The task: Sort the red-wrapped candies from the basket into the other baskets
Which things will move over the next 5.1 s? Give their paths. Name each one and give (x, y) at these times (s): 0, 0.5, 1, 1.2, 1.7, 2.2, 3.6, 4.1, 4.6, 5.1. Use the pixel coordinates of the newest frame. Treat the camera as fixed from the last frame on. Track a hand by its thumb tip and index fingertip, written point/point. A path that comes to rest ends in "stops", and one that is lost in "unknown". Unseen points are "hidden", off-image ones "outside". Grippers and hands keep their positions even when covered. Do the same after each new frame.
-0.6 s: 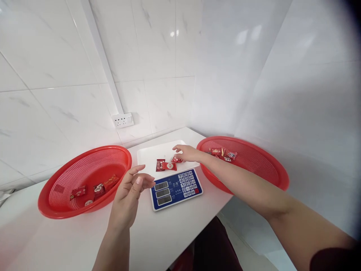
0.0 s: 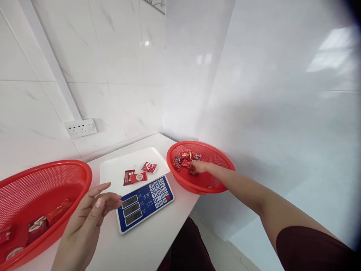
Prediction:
red plastic basket with sticker: (39, 212) (39, 212) (39, 212) (39, 212) (39, 212) (39, 212) (39, 212) outside hidden hidden
red plastic basket: hidden hidden hidden hidden hidden hidden hidden outside outside (24, 222)
small bunch of red-wrapped candies: hidden hidden hidden (164, 160) (142, 166) stops
left hand: (102, 199)/(107, 185) (102, 198)/(107, 185) (98, 198)/(103, 186) (98, 198)/(103, 186) (93, 199)/(99, 186) (76, 201)/(83, 188) outside unknown

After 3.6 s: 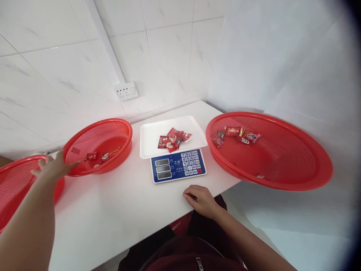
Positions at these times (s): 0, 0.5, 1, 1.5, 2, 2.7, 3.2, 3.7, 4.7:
red plastic basket with sticker: (98, 147) (76, 178) (34, 239) (3, 241) stops
red plastic basket: (23, 188) (59, 166) (81, 153) (98, 155) (101, 158) (103, 150) stops
handful of red-wrapped candies: (172, 141) (172, 141) (172, 141) (172, 141) (172, 141) (172, 141) (172, 141) (166, 144) (115, 149)
small bunch of red-wrapped candies: (175, 135) (175, 135) (175, 135) (175, 135) (175, 135) (181, 133) (143, 118) (122, 154) (122, 154)

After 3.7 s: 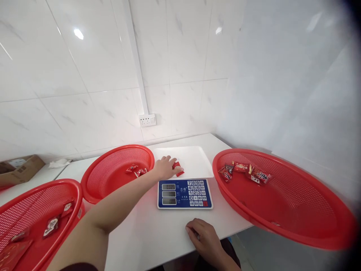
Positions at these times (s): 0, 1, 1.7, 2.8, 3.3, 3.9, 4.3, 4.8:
red plastic basket: (281, 196) (281, 196) (268, 189) (279, 178) (275, 175) (256, 178) stops
handful of red-wrapped candies: (176, 168) (132, 165) stops
handful of red and gold candy packets: (251, 172) (251, 172) (251, 172) (251, 172) (251, 172) (251, 172) (240, 187) (233, 156)
left hand: (182, 169)/(176, 162) (140, 182)/(137, 172) (145, 181)/(144, 172) (154, 194)/(155, 190) (153, 194)/(154, 191) (151, 193)/(152, 190) stops
right hand: (188, 227)/(187, 233) (188, 227)/(186, 233) (250, 215)/(242, 200) (301, 230)/(305, 222) (293, 211)/(296, 209) (263, 189)/(270, 169) (245, 202)/(240, 189) (230, 161)/(232, 162)

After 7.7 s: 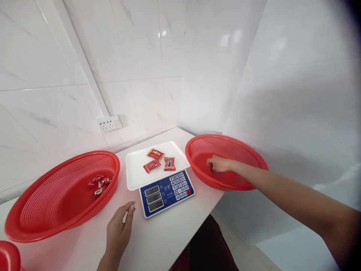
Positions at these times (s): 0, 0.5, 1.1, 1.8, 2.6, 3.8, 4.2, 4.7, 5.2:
few small red-wrapped candies: (212, 166) (173, 147) (175, 157) stops
red candy packet: (151, 166) (151, 166) (151, 166) (151, 166) (153, 166) (178, 231) (177, 234) (180, 225) (182, 224)
left hand: (133, 208)/(135, 204) (132, 207)/(133, 204) (135, 207)/(136, 204) (139, 210)/(141, 206) (154, 171)/(152, 161) (177, 239)/(175, 234) (178, 241)/(178, 240) (173, 194)/(174, 185) (176, 165)/(171, 157)
right hand: (214, 171)/(208, 167) (170, 148)/(168, 139) (228, 189)/(222, 185) (174, 188)/(171, 181) (182, 220)/(181, 220) (179, 235)/(179, 240) (179, 238)/(182, 247) (182, 220)/(183, 234) (183, 220)/(181, 234)

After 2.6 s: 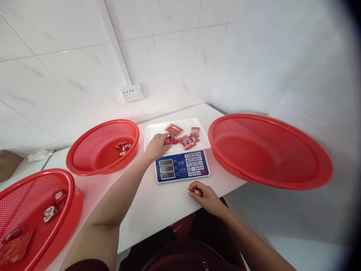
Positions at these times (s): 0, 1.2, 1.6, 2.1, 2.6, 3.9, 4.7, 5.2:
handful of red and gold candy packets: (177, 136) (177, 136) (177, 136) (177, 136) (178, 130) (171, 137) stops
red candy packet: (169, 140) (184, 200) (183, 201) (187, 196) (190, 196) (190, 195) (194, 192) (192, 186)
small red candy packet: hidden hidden hidden (194, 204) (194, 203) (193, 202) (198, 198) (198, 187)
left hand: (170, 145)/(169, 135) (182, 206)/(181, 201) (183, 207)/(183, 207) (185, 170)/(188, 161) (193, 142)/(190, 134) (170, 126)/(172, 127) (184, 177)/(185, 170) (194, 197)/(190, 186)
right hand: (190, 192)/(189, 192) (184, 203)/(184, 207) (184, 206)/(186, 212) (190, 193)/(188, 203) (191, 194)/(187, 203) (191, 192)/(186, 199) (198, 185)/(194, 198) (200, 184)/(187, 184)

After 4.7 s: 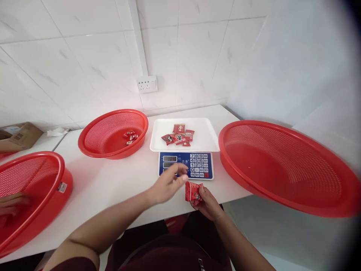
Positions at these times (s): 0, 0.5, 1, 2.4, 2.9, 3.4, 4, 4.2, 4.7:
red candy packet: (194, 192) (193, 186) (191, 184) (171, 145) (173, 140) hidden hidden hidden hidden
small red candy packet: (197, 199) (199, 188) (198, 187) (186, 192) (201, 156) (187, 143) hidden hidden hidden
left hand: (186, 175)/(189, 169) (194, 197)/(191, 185) (191, 192)/(193, 187) (175, 148)/(174, 144) (173, 135)/(178, 133) (179, 150)/(182, 146) (183, 147)/(183, 128) (182, 146)/(183, 128) (180, 145)/(180, 127)
right hand: (200, 186)/(193, 198) (202, 185)/(188, 183) (200, 183)/(186, 183) (187, 192)/(185, 189) (197, 154)/(195, 155) (189, 144)/(184, 138) (182, 145)/(182, 139) (183, 145)/(184, 140) (184, 145)/(186, 144)

